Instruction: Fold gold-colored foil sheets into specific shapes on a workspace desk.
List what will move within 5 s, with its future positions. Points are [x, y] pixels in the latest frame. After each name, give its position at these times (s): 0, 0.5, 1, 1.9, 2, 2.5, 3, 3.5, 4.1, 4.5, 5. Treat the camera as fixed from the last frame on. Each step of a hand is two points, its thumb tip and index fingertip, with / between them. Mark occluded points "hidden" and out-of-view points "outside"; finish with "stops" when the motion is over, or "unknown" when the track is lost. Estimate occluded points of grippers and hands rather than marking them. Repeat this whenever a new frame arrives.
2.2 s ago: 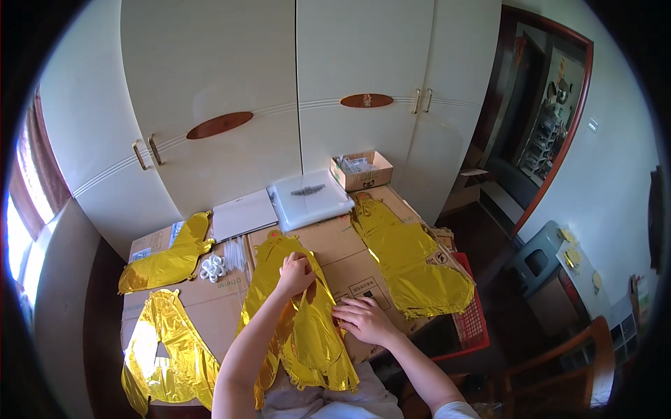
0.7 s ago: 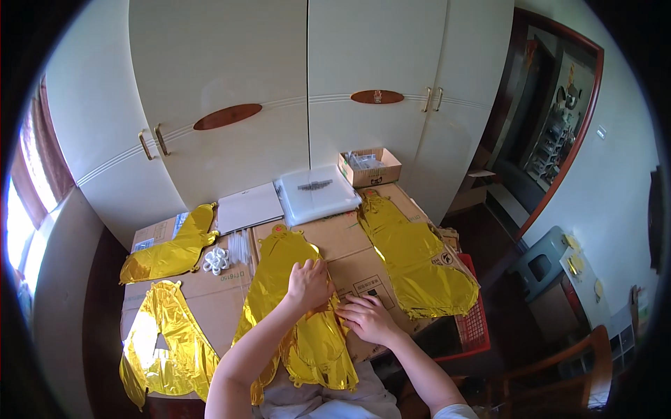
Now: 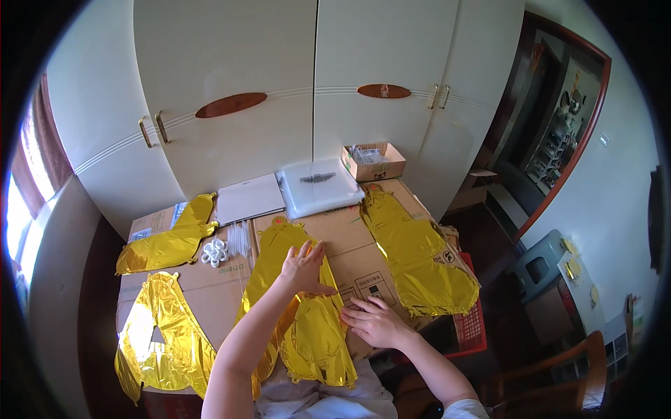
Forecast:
gold foil letter balloon: [302, 308] [301, 302] [299, 304] [303, 303] [303, 304] [304, 303] [299, 303] [294, 300] [286, 300] [285, 298] [292, 297]
right hand: [353, 330]/[344, 317] [340, 273]/[339, 270] [331, 279]/[328, 257] [342, 299]/[334, 251] [343, 306]/[336, 256] [351, 327]/[344, 272] [344, 319]/[334, 310] [345, 315]/[337, 307] [315, 321]/[309, 303] [289, 334]/[279, 324] [295, 336]/[286, 327]

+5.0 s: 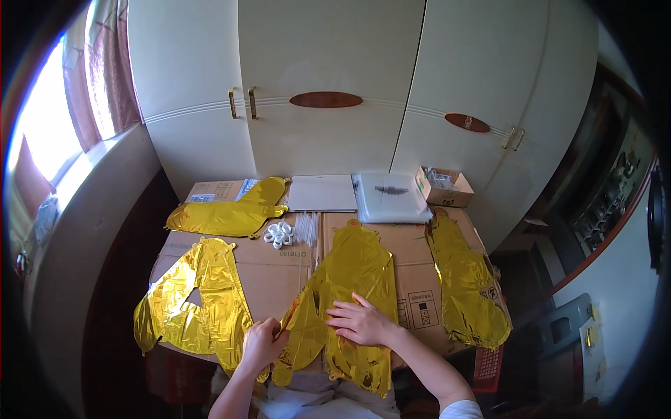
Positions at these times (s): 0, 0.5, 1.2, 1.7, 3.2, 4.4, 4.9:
gold foil letter balloon: [346, 295] [342, 300] [342, 301] [343, 301] [360, 305] [371, 308] [371, 309]
left hand: [287, 333]/[276, 333] [279, 340]/[270, 341] [275, 343]/[266, 346] [276, 340]/[266, 341] [333, 305]/[331, 276] [341, 329]/[344, 278] [341, 329]/[345, 278]
right hand: [337, 332]/[330, 322] [334, 340]/[326, 327] [338, 342]/[333, 330] [342, 342]/[335, 331] [382, 331]/[375, 326] [395, 330]/[390, 327] [353, 352]/[347, 334]

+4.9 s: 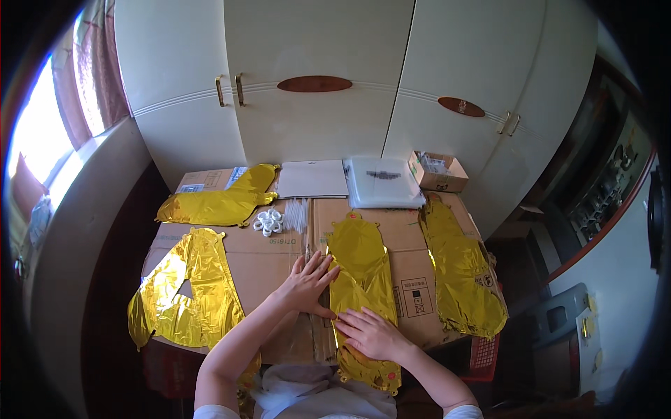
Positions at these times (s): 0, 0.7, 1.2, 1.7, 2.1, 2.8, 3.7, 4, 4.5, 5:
left hand: [333, 317]/[336, 265] [337, 304]/[333, 263] [338, 293]/[332, 255] [335, 285]/[332, 255] [335, 287]/[333, 255] [334, 291]/[330, 244] [334, 293]/[330, 244] unknown
right hand: [346, 342]/[339, 323] [345, 351]/[331, 341] [344, 352]/[329, 342] [344, 353]/[330, 341] [344, 352]/[330, 342] [344, 357]/[331, 344] [346, 361]/[332, 347] [344, 309]/[341, 299] [332, 301]/[343, 290] [332, 324]/[340, 300]

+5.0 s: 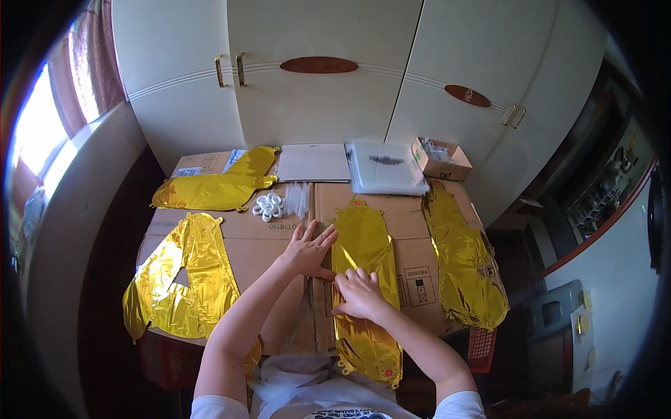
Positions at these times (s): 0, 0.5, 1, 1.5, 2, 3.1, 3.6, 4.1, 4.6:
right hand: [334, 313]/[342, 288] [338, 340]/[342, 308] [336, 343]/[333, 320] [339, 338]/[333, 319] [339, 334]/[332, 315] [388, 279]/[386, 261] [382, 265]/[382, 243] [378, 258]/[378, 236] [384, 282]/[383, 260]

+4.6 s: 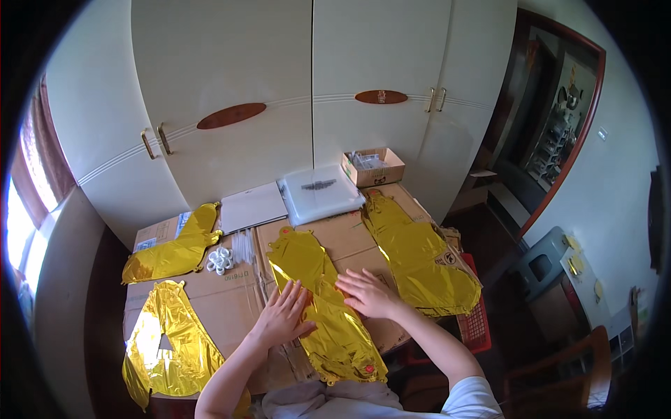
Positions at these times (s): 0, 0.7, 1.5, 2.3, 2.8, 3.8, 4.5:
left hand: [315, 324]/[302, 288] [336, 283]/[334, 262] [337, 285]/[330, 254] [336, 287]/[327, 252] [326, 292]/[318, 254] [313, 365]/[314, 330] unknown
right hand: [345, 301]/[338, 281] [344, 310]/[338, 291] [361, 321]/[350, 306] [377, 340]/[369, 329] [378, 335]/[370, 323] [380, 366]/[375, 367] [378, 370]/[379, 375]

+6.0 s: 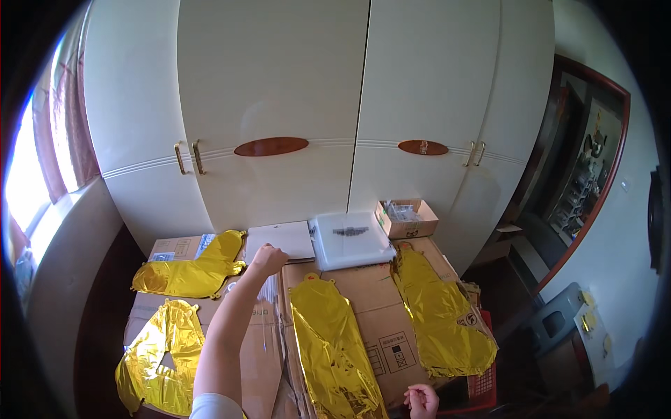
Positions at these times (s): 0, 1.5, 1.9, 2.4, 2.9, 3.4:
gold foil letter balloon: [333, 351] [333, 351] [333, 351] [333, 351] [341, 379] [340, 382]
white backing card with hang slot: [281, 241] [330, 337] [331, 343] stops
left hand: [280, 261]/[279, 259] [332, 354]/[345, 338] [335, 360]/[349, 347] stops
right hand: [410, 390]/[408, 385] [357, 339]/[361, 318] [360, 347]/[358, 331] [354, 357]/[350, 340] [331, 404]/[323, 388] [323, 418]/[313, 399]

